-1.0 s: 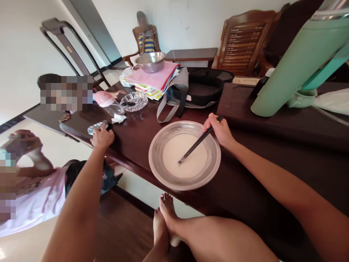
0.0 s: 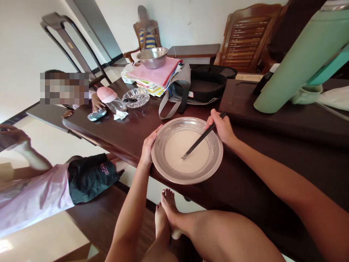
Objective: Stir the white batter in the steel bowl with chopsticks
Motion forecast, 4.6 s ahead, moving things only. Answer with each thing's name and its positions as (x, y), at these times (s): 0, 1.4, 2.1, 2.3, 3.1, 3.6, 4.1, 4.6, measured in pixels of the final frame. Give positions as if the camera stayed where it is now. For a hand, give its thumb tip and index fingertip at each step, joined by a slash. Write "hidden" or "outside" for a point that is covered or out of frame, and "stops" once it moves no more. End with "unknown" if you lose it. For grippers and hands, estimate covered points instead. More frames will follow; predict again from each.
pair of black chopsticks: (204, 135) (206, 128) (203, 133) (207, 130) (202, 136) (208, 129) (202, 134) (207, 130)

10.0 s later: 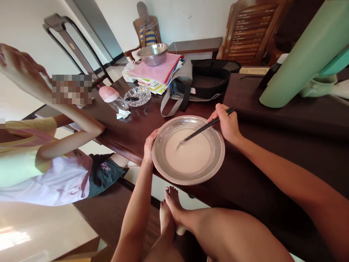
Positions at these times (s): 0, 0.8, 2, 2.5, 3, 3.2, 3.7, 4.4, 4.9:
pair of black chopsticks: (207, 127) (210, 129) (205, 129) (209, 130) (205, 129) (204, 135) (209, 128) (211, 129) (205, 130)

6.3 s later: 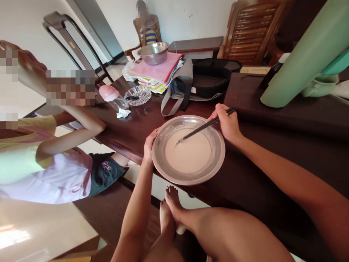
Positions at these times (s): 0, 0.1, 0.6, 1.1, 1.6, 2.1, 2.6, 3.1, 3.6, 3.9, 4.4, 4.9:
pair of black chopsticks: (207, 126) (211, 126) (205, 132) (211, 126) (205, 131) (210, 127) (206, 128) (210, 128) (207, 129) (204, 131) (210, 125) (204, 133)

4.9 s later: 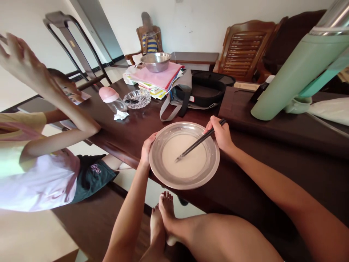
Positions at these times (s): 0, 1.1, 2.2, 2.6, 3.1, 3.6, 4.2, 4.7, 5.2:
pair of black chopsticks: (201, 140) (202, 136) (206, 136) (209, 133) (204, 141) (209, 132) (202, 139) (206, 132) (206, 139)
right hand: (214, 115)/(211, 129) (214, 115)/(212, 129) (213, 119)/(214, 129) (220, 113)/(216, 127) (217, 114)/(214, 128) (222, 112)/(217, 126) (217, 114)/(213, 128) stops

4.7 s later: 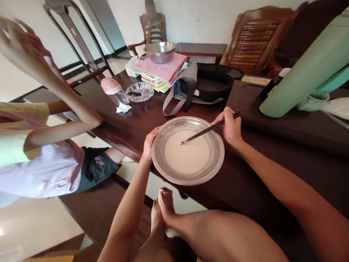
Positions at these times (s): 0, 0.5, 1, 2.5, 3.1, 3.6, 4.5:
pair of black chopsticks: (211, 128) (210, 135) (209, 129) (214, 132) (212, 130) (207, 136) (214, 130)

